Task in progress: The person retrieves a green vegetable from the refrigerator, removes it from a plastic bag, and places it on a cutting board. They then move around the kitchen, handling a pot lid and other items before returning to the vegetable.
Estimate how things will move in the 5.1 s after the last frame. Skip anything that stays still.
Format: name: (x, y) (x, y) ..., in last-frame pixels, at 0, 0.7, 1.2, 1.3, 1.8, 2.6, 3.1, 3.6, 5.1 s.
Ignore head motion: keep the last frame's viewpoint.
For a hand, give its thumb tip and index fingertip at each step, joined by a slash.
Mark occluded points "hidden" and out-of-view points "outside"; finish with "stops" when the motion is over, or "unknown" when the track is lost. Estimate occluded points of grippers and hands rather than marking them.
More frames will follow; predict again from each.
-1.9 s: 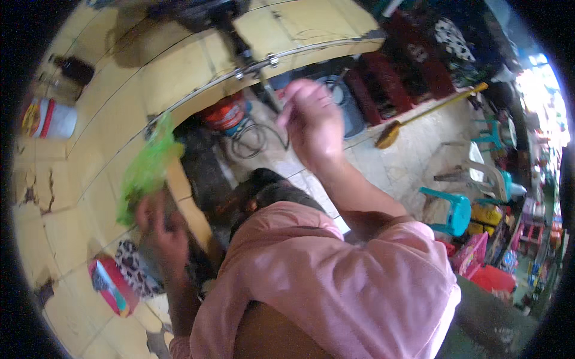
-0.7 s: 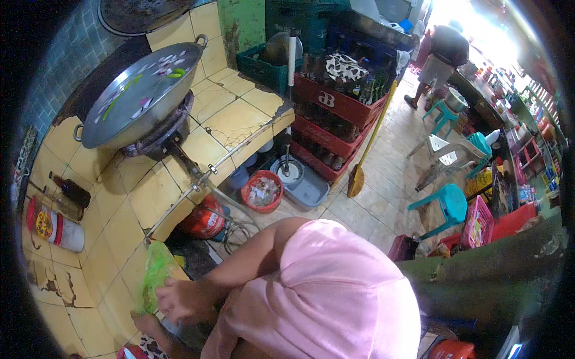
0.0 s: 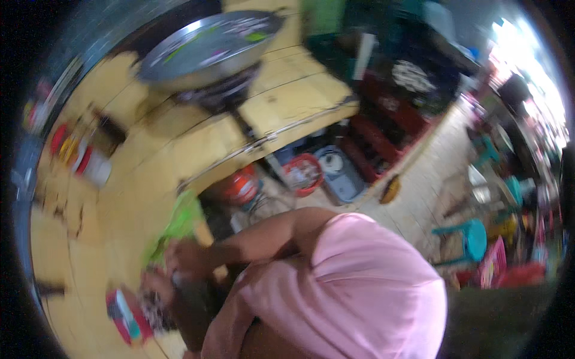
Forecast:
green plastic bag: (177, 229) (182, 238) (181, 233) (178, 243) (171, 263) (171, 263) (171, 263) (170, 256) (167, 239)
long green chili pepper: hidden hidden hidden (163, 259) (158, 253) (150, 250) (155, 253) (130, 269) (156, 270)
left hand: (155, 265)/(150, 263) (167, 264)/(158, 263) (162, 266)/(157, 263) (159, 267)/(154, 264) (161, 262)/(138, 250) (151, 257)/(148, 249) (158, 263)/(154, 253) (133, 271)/(130, 266) (159, 271)/(153, 271)
right hand: (181, 275)/(174, 273) (178, 258)/(172, 249) (178, 258)/(173, 248) (174, 254)/(172, 245) (165, 237)/(166, 233) (147, 241)/(148, 245) (156, 248)/(150, 250) (168, 242)/(164, 242) (171, 260)/(162, 261)

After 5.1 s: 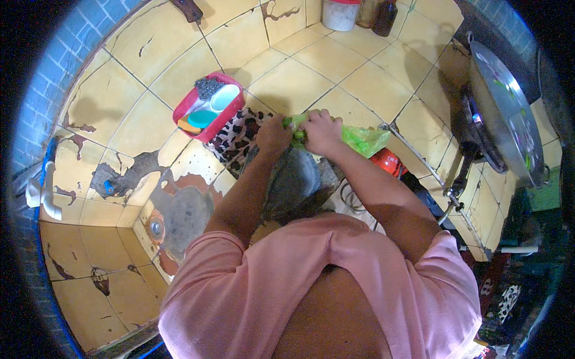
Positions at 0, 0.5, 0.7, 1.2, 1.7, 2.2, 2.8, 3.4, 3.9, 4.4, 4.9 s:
green plastic bag: (346, 136) (326, 137) (360, 141) (360, 141) (360, 141) (360, 141) (360, 141) (339, 135) (326, 128) (373, 199) (401, 306)
long green chili pepper: (287, 122) (277, 113) (292, 118) (282, 118) (390, 84) (522, 76) hidden hidden hidden hidden hidden
green chili pepper piece: hidden (319, 115) (313, 116) (312, 125) hidden hidden hidden hidden hidden hidden hidden
left hand: (288, 127)/(282, 118) (293, 112)/(291, 113) (302, 110)/(306, 120) (297, 112)/(301, 117) (292, 111)/(291, 107) (521, 94)/(529, 72) (352, 95)/(407, 85) (302, 125)/(311, 113) (325, 131)/(326, 121) (370, 196)/(377, 177) (382, 151)/(384, 159)
right hand: (310, 138)/(303, 128) (323, 119)/(319, 102) (320, 122)/(315, 105) (310, 131)/(311, 116) unknown

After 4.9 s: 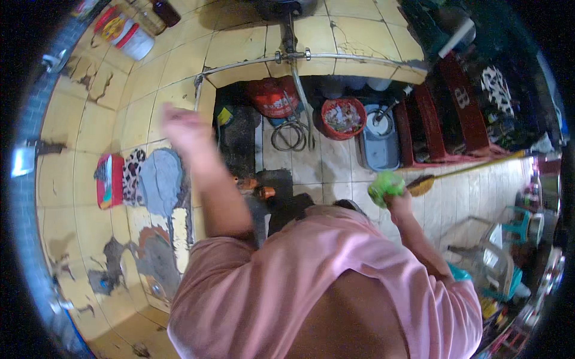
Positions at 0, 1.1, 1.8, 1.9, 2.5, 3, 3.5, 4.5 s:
green plastic bag: (386, 188) (373, 180) (263, 192) (292, 180) (504, 186) (436, 192) (269, 222) (384, 171)
left hand: (166, 105)/(172, 108) (227, 245)/(223, 245) (135, 330)/(147, 327) (138, 324)/(152, 319) (293, 205)/(300, 206) (364, 244)/(351, 239) (276, 259)/(273, 256) (347, 200)/(338, 194)
right hand: (385, 192)/(389, 180) (369, 193)/(380, 171) (270, 198)/(266, 179) (301, 184)/(296, 166) (499, 194)/(505, 186) (427, 203)/(439, 188) (275, 233)/(271, 216) (380, 179)/(382, 167)

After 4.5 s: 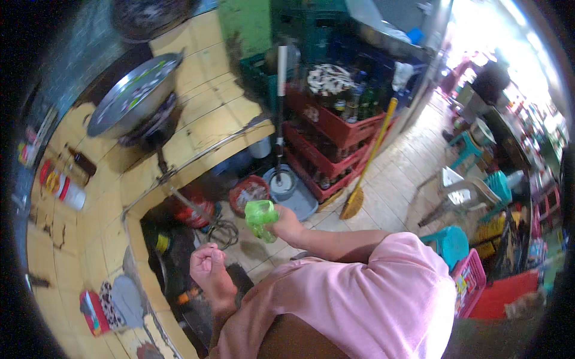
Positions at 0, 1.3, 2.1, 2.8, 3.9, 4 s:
green plastic bag: (261, 218) (247, 268) hidden hidden hidden hidden
left hand: (217, 251)/(212, 251) (187, 315)/(189, 306) (171, 318)/(159, 312) (163, 308)/(152, 305) (287, 256)/(279, 258) (284, 255)/(277, 256)
right hand: (266, 226)/(263, 216) (246, 272)/(245, 267) (164, 230)/(164, 234) (229, 255)/(228, 250) (371, 249)/(371, 247) (373, 250)/(373, 248)

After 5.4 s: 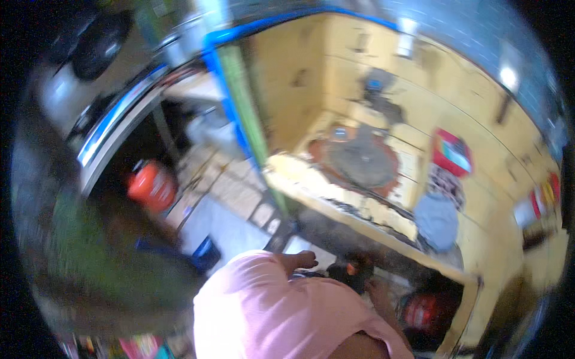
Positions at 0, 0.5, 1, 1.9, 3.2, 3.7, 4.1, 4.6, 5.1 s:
left hand: (316, 264)/(312, 261) (273, 306)/(268, 305) (180, 282)/(169, 278) (204, 284)/(206, 294) (168, 252)/(168, 262) (28, 171)/(28, 173) (43, 150)/(40, 149) (81, 96)/(76, 93) (65, 87)/(59, 86)
right hand: (364, 288)/(366, 284) (344, 241)/(343, 242) (263, 182)/(265, 190) (181, 250)/(185, 246) (189, 208)/(187, 210) (100, 127)/(98, 119) (150, 133)/(150, 135) (130, 23)/(126, 28) (76, 40)/(75, 44)

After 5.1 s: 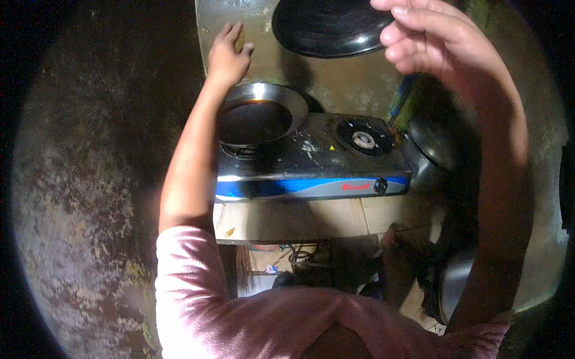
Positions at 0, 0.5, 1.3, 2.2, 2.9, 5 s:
large black pan: (332, 25) (328, 21) (365, 6) (359, 2) (394, 7) (510, 201)
left hand: (250, 43)/(240, 24) (297, 13)/outside (350, 37)/(346, 16) (280, 38)/(284, 38) (332, 24)/(333, 27) (492, 85)/(498, 72)
right hand: (407, 1)/(383, 3) outside outside outside outside unknown

